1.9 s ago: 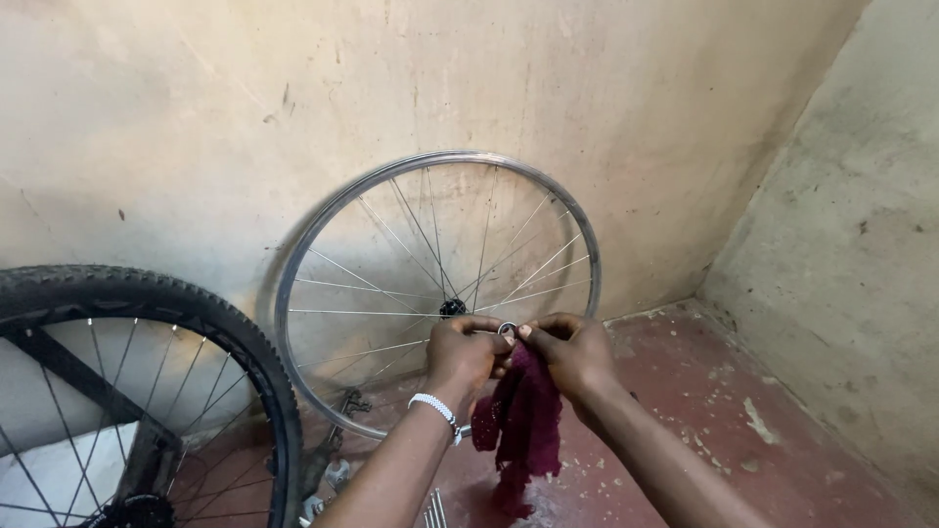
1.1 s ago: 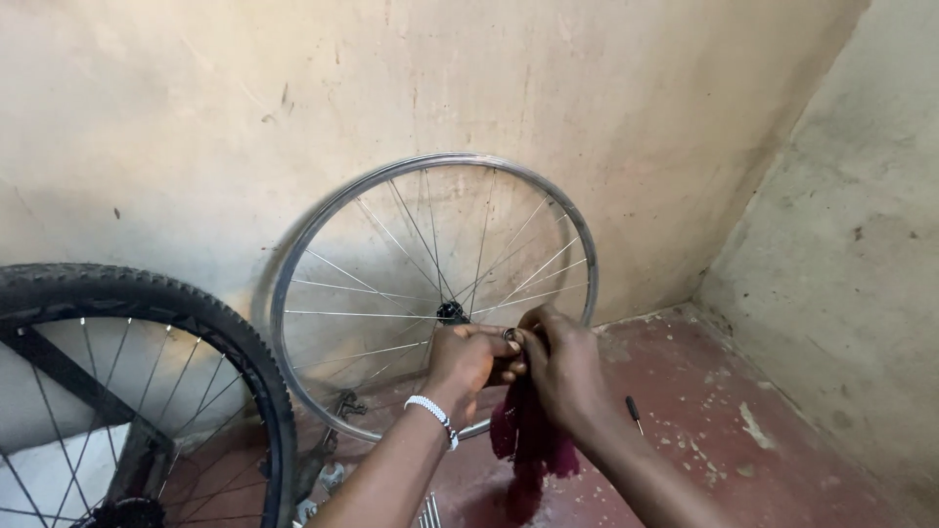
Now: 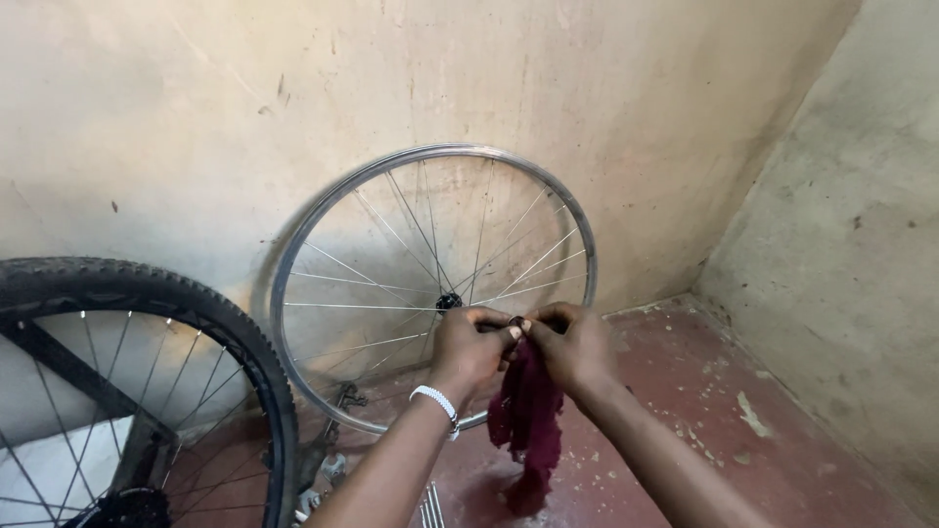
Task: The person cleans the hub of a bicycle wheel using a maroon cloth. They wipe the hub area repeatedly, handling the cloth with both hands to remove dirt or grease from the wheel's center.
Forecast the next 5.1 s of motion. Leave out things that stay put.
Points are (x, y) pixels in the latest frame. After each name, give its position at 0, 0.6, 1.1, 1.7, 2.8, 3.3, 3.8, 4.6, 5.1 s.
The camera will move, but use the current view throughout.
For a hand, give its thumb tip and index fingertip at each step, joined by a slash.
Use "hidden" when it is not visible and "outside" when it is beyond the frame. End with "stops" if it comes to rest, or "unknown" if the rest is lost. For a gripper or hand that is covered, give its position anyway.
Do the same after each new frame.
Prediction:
maroon cloth: (528, 411) (529, 413) (518, 411) (537, 429) (531, 409) (527, 426) (526, 422) (520, 418) (528, 412)
right hand: (530, 330)/(531, 324) (528, 331)/(530, 324) (527, 334)/(533, 323) (527, 337)/(526, 333) (531, 336)/(531, 337) (527, 348)/(532, 343) (526, 340)/(530, 334) (520, 329)/(528, 325) (525, 326)/(530, 325)

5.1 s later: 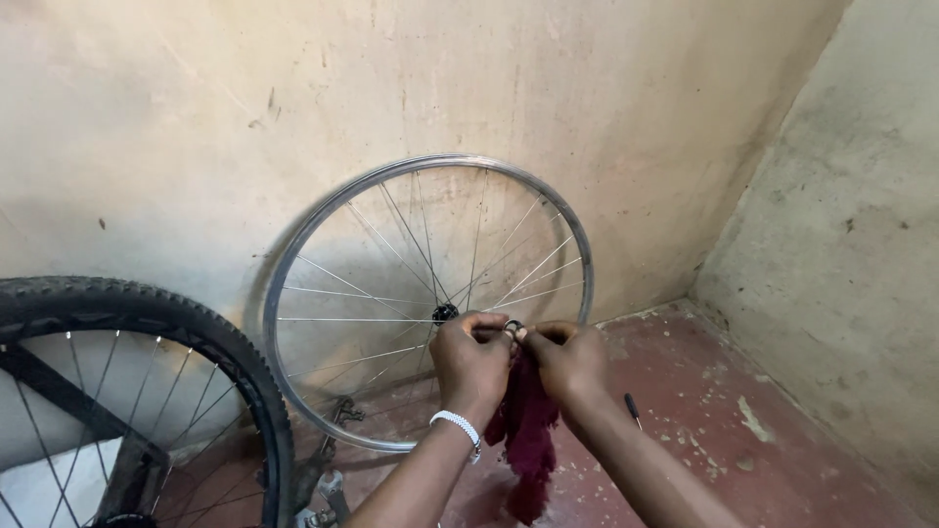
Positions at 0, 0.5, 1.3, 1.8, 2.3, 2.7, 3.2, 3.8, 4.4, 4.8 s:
maroon cloth: (527, 425) (525, 426) (532, 424) (525, 432) (513, 413) (512, 372) (501, 380) (494, 372) stops
small metal ring: (514, 329) (516, 334) (520, 330) (514, 349) (504, 335) (497, 315) (467, 292) (457, 292) (476, 294) (465, 292)
left hand: (505, 336)/(509, 323) (515, 351)/(516, 328) (520, 344)/(518, 321) (508, 357)/(509, 340) (496, 348)/(495, 334) (494, 317)/(496, 322) (469, 296)/(472, 298) (455, 296)/(453, 297) (473, 294)/(469, 296) (463, 296)/(459, 294)
right hand: (522, 338)/(527, 337) (529, 343)/(531, 343) (531, 342)/(533, 339) (525, 346)/(521, 340) (511, 340)/(518, 323) (527, 304)/(531, 283) (518, 329)/(499, 311) (501, 330)/(507, 332) (515, 333)/(518, 329) (513, 325)/(510, 309)

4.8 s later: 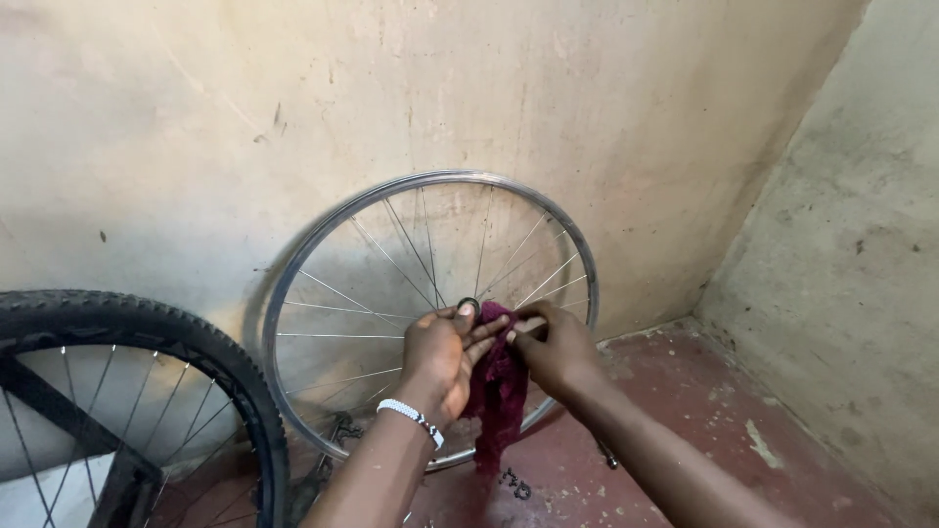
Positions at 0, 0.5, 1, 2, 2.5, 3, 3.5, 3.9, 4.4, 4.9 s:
maroon cloth: (499, 381) (495, 366) (499, 388) (529, 437) (523, 441) (519, 449) (519, 441) (515, 453) (518, 454) (510, 468)
small metal ring: (468, 307) (457, 301) (453, 324) (474, 328) (484, 336) stops
left hand: (465, 311)/(461, 308) (454, 317)/(457, 307) (445, 328)/(439, 322) (469, 331)/(461, 332) (482, 339)/(477, 342) (480, 330)/(481, 338) (482, 332)/(479, 335) (486, 332)/(484, 330) (492, 336)/(491, 336) (482, 344)/(489, 345)
right hand: (515, 340)/(512, 324) (503, 384)/(513, 410) (534, 335)/(544, 342) (496, 329)/(501, 315) (502, 343)/(505, 324) (505, 338)/(505, 328) (508, 330)/(508, 337) (502, 334)/(502, 332) (503, 334)/(509, 341) (498, 348)/(495, 338)

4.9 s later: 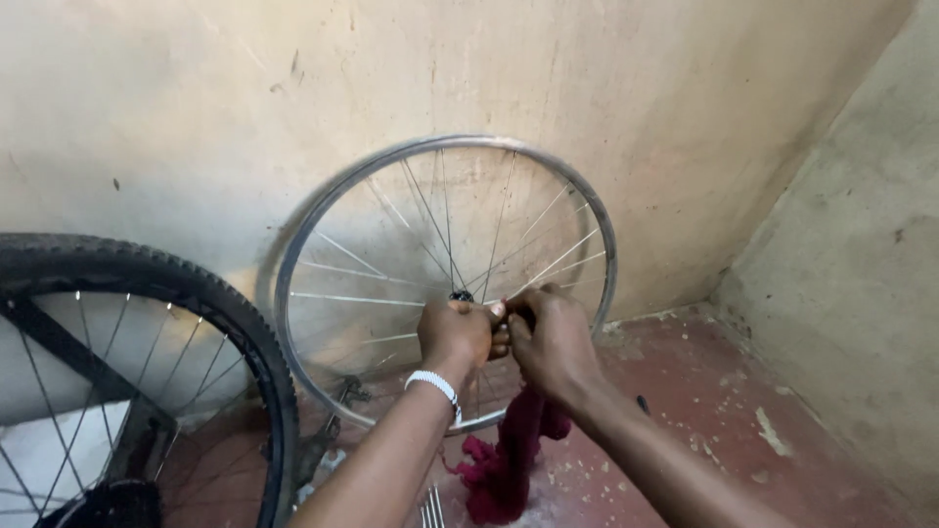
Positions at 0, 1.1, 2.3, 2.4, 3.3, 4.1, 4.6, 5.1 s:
maroon cloth: (516, 444) (523, 435) (527, 441) (527, 434) (526, 423) (521, 435) (525, 420) (528, 440)
small metal ring: (502, 308) (508, 314) (503, 331) (508, 316) (510, 315) (508, 321) (506, 317) (501, 333)
left hand: (494, 319)/(500, 320) (511, 325)/(506, 321) (504, 346)/(503, 336) (512, 328)/(509, 323) (506, 323)/(504, 318) (502, 330)/(496, 321) (502, 326)/(496, 320) (485, 344)/(485, 357)
right hand: (511, 324)/(508, 313) (514, 323)/(517, 319) (510, 333)/(505, 324) (511, 327)/(511, 326) (508, 325)/(506, 330) (515, 329)/(518, 327) (516, 327)/(517, 323) (521, 343)/(510, 337)

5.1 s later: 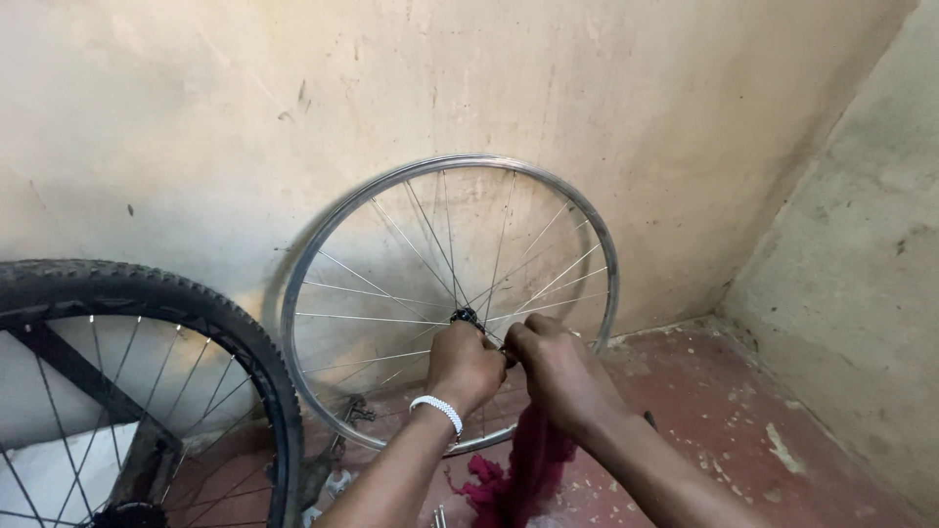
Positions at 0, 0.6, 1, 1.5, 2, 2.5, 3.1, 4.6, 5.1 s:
maroon cloth: (533, 458) (497, 435) (516, 418) (505, 412) (499, 410) (500, 410) (496, 421) (489, 383) (504, 402)
small metal ring: (505, 351) (522, 341) (535, 308) (518, 330) (505, 332) hidden hidden (498, 324) (506, 332)
left hand: (489, 362)/(489, 374) (511, 344)/(491, 356) (524, 376)/(510, 358) (511, 317)/(504, 324) (489, 316)/(486, 327) (494, 313)/(502, 328) (503, 336)/(492, 342) (496, 322)/(486, 297) (504, 325)/(494, 306)
right hand: (524, 360)/(514, 354) (523, 332)/(523, 346) (536, 294)/(541, 326) (522, 333)/(527, 319) (512, 329)/(515, 322) (503, 353)/(514, 338) (505, 352)/(493, 329) (514, 310)/(523, 323) (518, 325)/(518, 326)

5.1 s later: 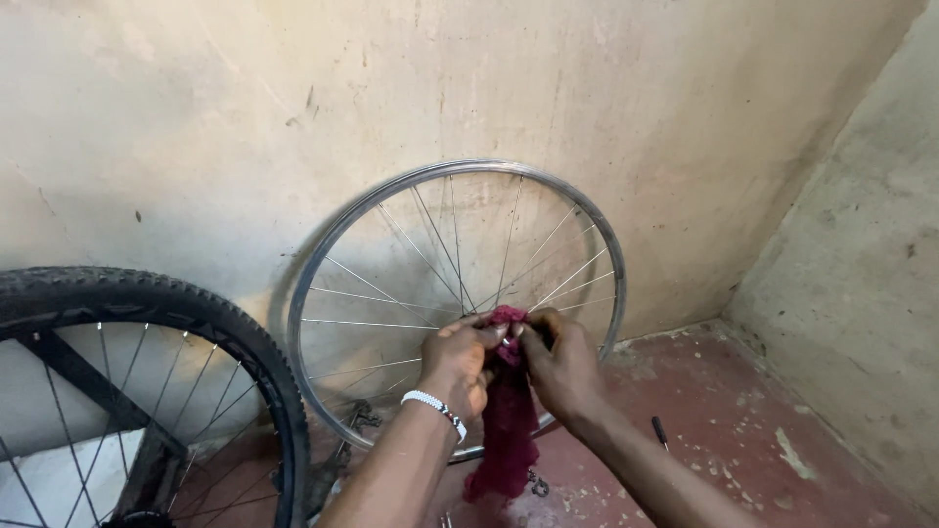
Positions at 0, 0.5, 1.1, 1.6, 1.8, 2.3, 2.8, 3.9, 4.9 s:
maroon cloth: (506, 408) (499, 413) (502, 425) (512, 403) (513, 402) (495, 393) (496, 399) (512, 397) (529, 416)
small metal ring: (508, 337) (491, 334) (500, 346) (530, 318) (543, 307) (574, 279) (610, 287) (537, 314) (527, 317)
left hand: (505, 331)/(495, 312) (488, 324)/(479, 313) (490, 330)/(497, 335) (533, 324)/(518, 316) (529, 345)/(514, 325) (478, 322)/(482, 331) (446, 311)/(447, 321) (454, 308)/(448, 317) (519, 317)/(514, 320)
right hand: (519, 330)/(519, 331) (493, 341)/(499, 331) (502, 361)/(515, 341) (527, 321)/(531, 326) (539, 314)/(539, 324) (584, 282)/(583, 281) (613, 289)/(602, 296) (542, 318)/(549, 323) (526, 329)/(531, 308)

